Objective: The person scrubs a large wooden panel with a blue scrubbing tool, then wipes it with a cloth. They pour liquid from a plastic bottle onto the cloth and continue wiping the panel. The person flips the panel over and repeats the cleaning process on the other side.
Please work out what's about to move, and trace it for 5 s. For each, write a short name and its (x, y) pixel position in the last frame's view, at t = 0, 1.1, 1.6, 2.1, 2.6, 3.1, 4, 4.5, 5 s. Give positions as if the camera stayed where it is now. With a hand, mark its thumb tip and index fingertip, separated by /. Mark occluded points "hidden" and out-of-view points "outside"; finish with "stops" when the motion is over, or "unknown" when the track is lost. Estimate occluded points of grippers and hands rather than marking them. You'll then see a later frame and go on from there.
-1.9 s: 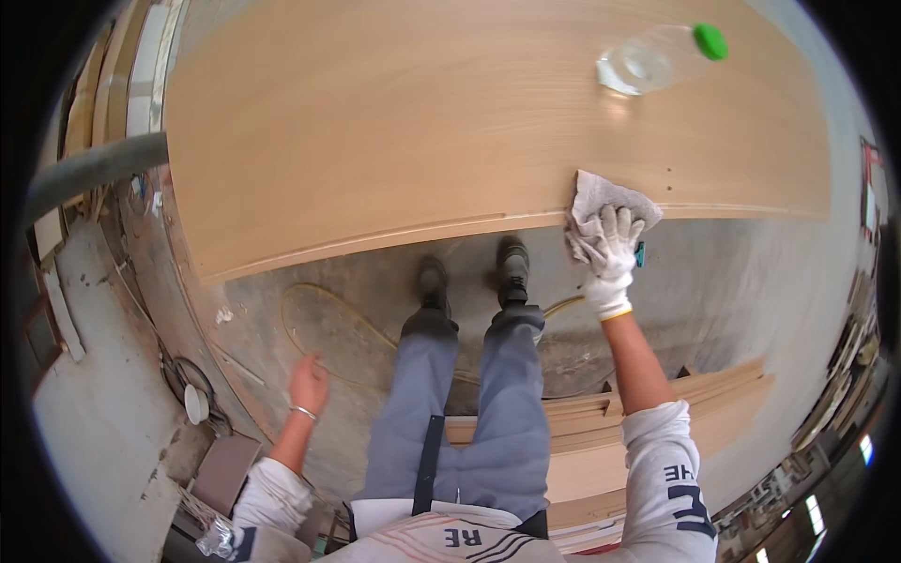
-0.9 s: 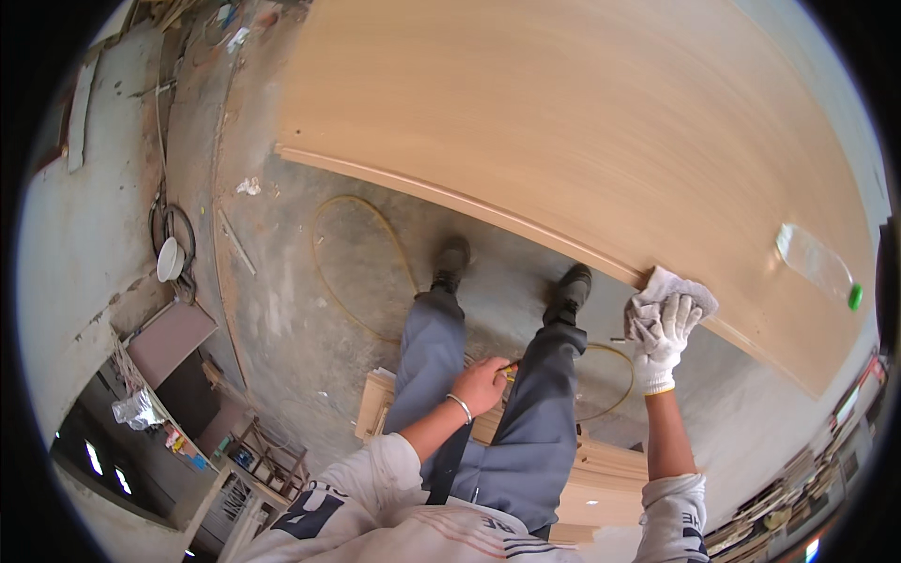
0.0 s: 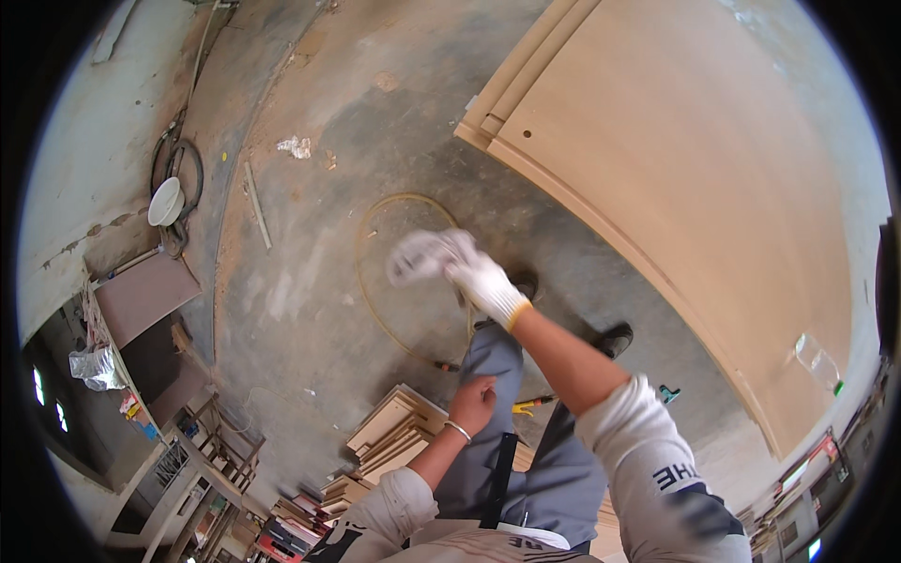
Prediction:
grey cloth rag: (428, 256) (646, 57) (637, 29) outside outside (473, 142) (623, 406) (672, 445) (745, 457)
clear plastic bottle with green cap: (818, 363) (818, 363) (818, 363) (818, 363) (818, 363) (818, 363) (818, 363) (814, 369) (723, 443)
left hand: (494, 388)/(497, 378) (486, 359)/(485, 335) (544, 299)/(551, 266) (655, 199)/(661, 158) (654, 204)/(661, 162) (643, 183)/(648, 140) (671, 353)/(695, 342) (798, 362)/(808, 339) (707, 438)/(725, 424)
right hand: (454, 266)/(450, 245) (623, 89)/(627, 58) (627, 66)/(616, 42) (645, 11)/outside (637, 7)/outside (459, 175)/(462, 151) (628, 413)/(620, 403) (670, 464)/(669, 445) (742, 464)/(742, 456)

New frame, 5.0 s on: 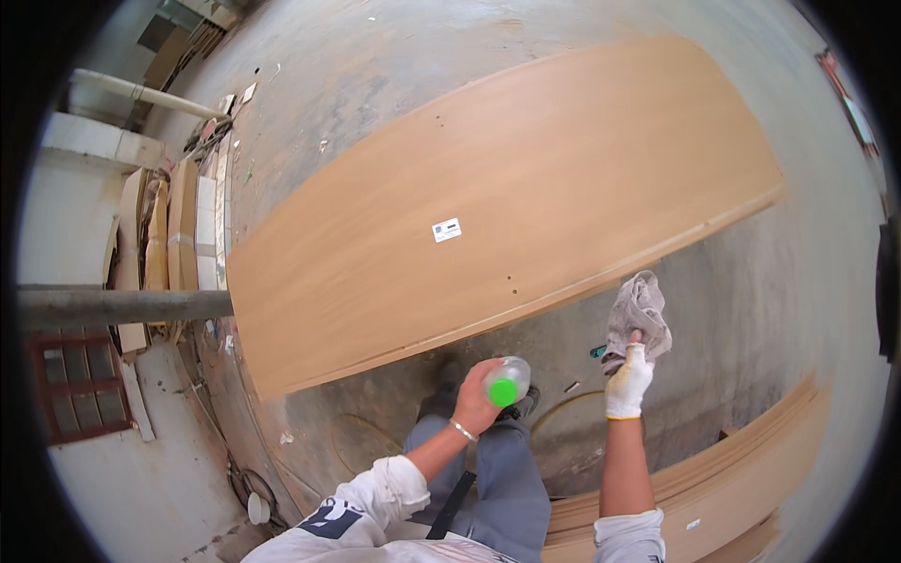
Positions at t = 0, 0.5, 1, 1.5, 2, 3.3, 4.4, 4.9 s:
grey cloth rag: (638, 317) (576, 195) (412, 172) (610, 428) (581, 451) (583, 495) (612, 491) (612, 551)
clear plastic bottle with green cap: (508, 380) (411, 350) (405, 354) (502, 390) (543, 422) (567, 489) (585, 487) (611, 542)
large light wooden panel: (486, 204) (486, 204) (486, 204) (486, 204) (486, 204) (528, 227) (512, 328) (591, 263)
left hand: (508, 390)/(500, 364) (433, 368)/(408, 347) (430, 372)/(407, 348) (498, 406)/(497, 378) (547, 448)/(559, 428) (491, 341)/(503, 314) (463, 446)/(483, 415) (426, 429)/(456, 392)
right hand: (634, 332)/(641, 319) (550, 210)/(564, 180) (436, 192)/(415, 187) (622, 427)/(623, 414) (574, 472)/(587, 448) (570, 510)/(591, 499) (596, 505)/(622, 494) (603, 553)/(610, 559)

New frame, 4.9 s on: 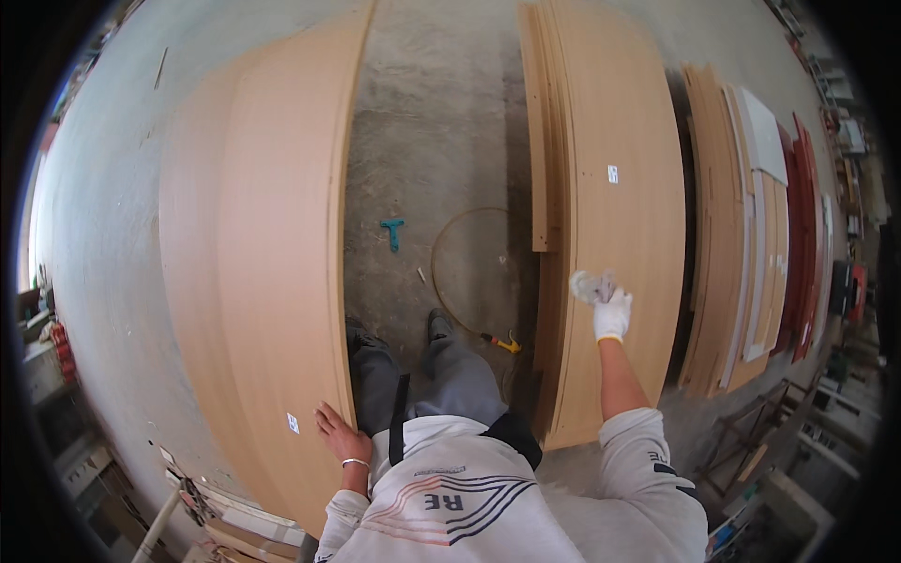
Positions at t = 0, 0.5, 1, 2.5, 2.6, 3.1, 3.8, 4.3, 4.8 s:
grey cloth rag: (604, 287) (648, 284) (649, 292) (649, 292) (649, 292) hidden hidden hidden hidden
clear plastic bottle with green cap: (586, 287) (623, 290) (624, 291) (624, 291) (624, 291) hidden hidden hidden hidden
large light wooden panel: (282, 267) (252, 253) (247, 251) (197, 328) (193, 332) (184, 330) (191, 359) (189, 360) (200, 410)
yellow air blow gun with hose: (507, 345) (507, 345) (507, 345) (361, 426) (345, 461) (305, 223) (316, 439) (274, 167) (293, 473)
left hand: (356, 433)/(323, 403) (347, 439)/(313, 406) (356, 433)/(325, 401) (228, 479)/(211, 444) (212, 472)/(198, 438) (179, 459)/(170, 437) (165, 441)/(162, 448) (163, 432)/(163, 441) (159, 419)/(161, 426)
right hand: (600, 298)/(615, 290) (636, 291)/(656, 283) (626, 309)/(654, 287) (379, 431)/(379, 415) (367, 462)/(372, 446) (302, 282)/(313, 282) (322, 414)/(326, 399) (268, 197)/(278, 206) (301, 472)/(304, 454)

